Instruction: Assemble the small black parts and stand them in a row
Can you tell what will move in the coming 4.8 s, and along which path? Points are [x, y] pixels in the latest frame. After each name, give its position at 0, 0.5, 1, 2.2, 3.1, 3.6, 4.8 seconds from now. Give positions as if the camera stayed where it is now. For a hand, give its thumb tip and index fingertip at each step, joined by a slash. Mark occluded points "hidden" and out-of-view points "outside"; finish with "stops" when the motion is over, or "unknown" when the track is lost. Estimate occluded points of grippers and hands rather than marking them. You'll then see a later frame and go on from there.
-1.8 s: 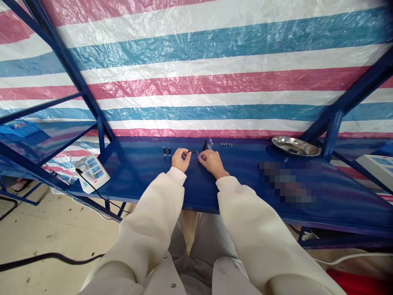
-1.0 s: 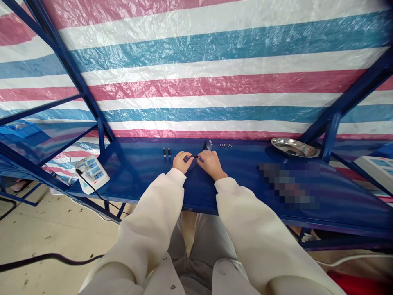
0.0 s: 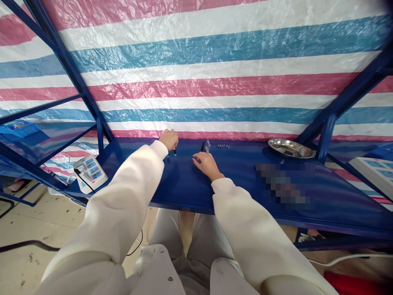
small black cylinder: hidden hidden hidden hidden [203, 148] [190, 156] [186, 153]
small translucent insert: hidden hidden hidden hidden hidden [207, 149] [196, 152]
left hand: [175, 148]/[175, 148] [175, 148]/[173, 149] [171, 148]/[172, 148] [195, 152]/[198, 144] [199, 153]/[199, 153] [188, 158]/[188, 158] [185, 155]/[183, 154]
right hand: [195, 159]/[193, 158] [196, 159]/[193, 160] [196, 159]/[194, 160] [206, 158]/[206, 155] [204, 157]/[204, 152] [202, 157]/[205, 152] [203, 150]/[203, 152]

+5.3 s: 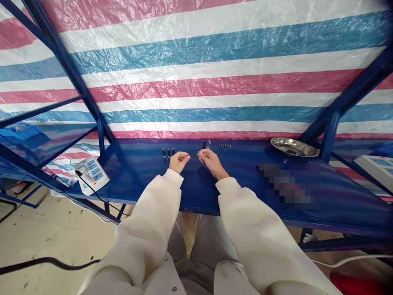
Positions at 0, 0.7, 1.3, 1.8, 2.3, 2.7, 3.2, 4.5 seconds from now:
small black cylinder: [193, 155] [190, 159] [179, 152] stops
left hand: [191, 156]/[188, 156] [189, 154]/[187, 156] [168, 148]/[173, 152] [168, 148]/[173, 152] [169, 149]/[173, 153] [170, 148]/[174, 153] [185, 152]/[186, 159] [189, 157]/[190, 163]
right hand: [199, 152]/[200, 154] [190, 162]/[191, 162] [182, 157]/[182, 157] [180, 157]/[181, 157] [179, 157]/[181, 158] [184, 159]/[183, 154] [212, 145]/[216, 146] [206, 147]/[204, 145]

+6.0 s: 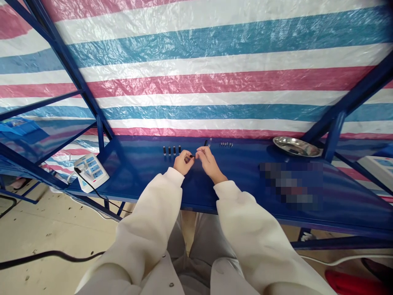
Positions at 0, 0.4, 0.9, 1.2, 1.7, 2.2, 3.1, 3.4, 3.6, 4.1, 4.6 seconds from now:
small black cylinder: [190, 157] [191, 152] [193, 152] [195, 154] [198, 156] [195, 160] [191, 156] [191, 152] [188, 151] [185, 149] [185, 148]
left hand: [193, 159]/[192, 157] [190, 151]/[189, 151] [190, 151]/[191, 154] [193, 153]/[192, 155] [197, 157]/[195, 158] [200, 160]/[197, 162] [193, 156]/[189, 157] [181, 147]/[182, 152] [174, 145]/[177, 150] [174, 145]/[177, 151] [183, 149]/[185, 155]
right hand: [199, 152]/[197, 152] [200, 152]/[196, 150] [199, 152]/[195, 150] [201, 153]/[196, 153] [205, 150]/[202, 158] [199, 153]/[194, 156] [194, 157]/[193, 157] [190, 156]/[190, 155] [187, 156]/[188, 156] [185, 156]/[185, 154] [209, 152]/[210, 153]

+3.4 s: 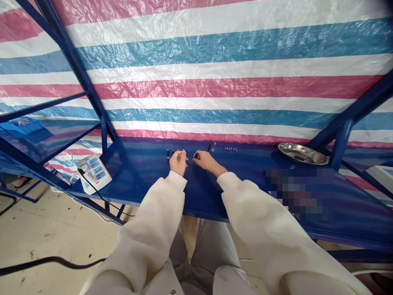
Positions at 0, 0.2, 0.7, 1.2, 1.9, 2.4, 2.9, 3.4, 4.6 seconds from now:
small black cylinder: [209, 147] [209, 147] [209, 147] [209, 147] [209, 147] [200, 154] [192, 160] [195, 159] [200, 157]
small translucent insert: [214, 146] [214, 146] [214, 146] [214, 146] hidden hidden [199, 160] [201, 156] [205, 156]
left hand: [186, 151]/[186, 155] [178, 148]/[181, 154] [178, 148]/[181, 154] [187, 152]/[189, 158] [198, 162]/[198, 168] [199, 162]/[200, 153] [195, 159]/[193, 158] [197, 157]/[192, 157] [198, 157]/[193, 158]
right hand: [194, 159]/[194, 159] [190, 160]/[191, 159] [188, 160]/[188, 157] [212, 156]/[214, 157] [207, 151]/[209, 151] [202, 159]/[202, 159] [200, 161]/[198, 162] [205, 159]/[201, 156] [209, 157]/[205, 152]

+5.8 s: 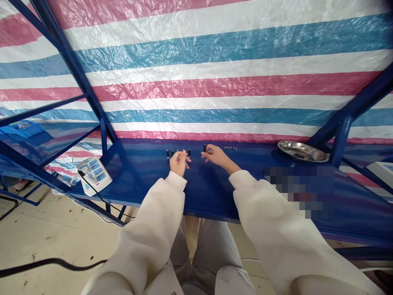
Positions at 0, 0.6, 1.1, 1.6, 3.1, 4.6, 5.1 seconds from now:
small black cylinder: [204, 148] [195, 154] stops
left hand: [186, 150]/[187, 156] [182, 148]/[185, 156] [183, 149]/[185, 157] [188, 152]/[189, 159] [198, 171]/[200, 165] [191, 161]/[195, 161] [190, 160]/[193, 161]
right hand: [202, 154]/[206, 154] [193, 158]/[198, 159] [192, 157]/[197, 159] [192, 158]/[196, 160] [203, 167]/[201, 160] [198, 161]/[199, 158] [192, 158]/[194, 157]

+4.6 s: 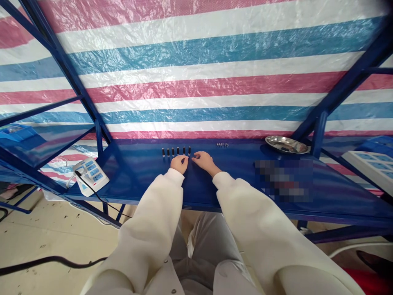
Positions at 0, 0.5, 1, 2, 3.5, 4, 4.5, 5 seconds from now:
small black cylinder: [189, 150] [190, 150] [190, 154] [193, 154] [191, 155] [189, 154] [191, 157] [205, 147]
left hand: [186, 158]/[190, 158] [185, 157]/[188, 159] [191, 156]/[189, 150] [188, 157]/[190, 154] [185, 153]/[187, 160] [183, 153]/[185, 156] [188, 159]/[192, 157] [190, 161]/[193, 160]
right hand: [193, 158]/[193, 156] [188, 156]/[189, 155] [195, 156]/[194, 157] [204, 151]/[200, 154] [201, 152]/[200, 157] [197, 157]/[194, 155] [194, 159]/[192, 160] [204, 151]/[206, 152]

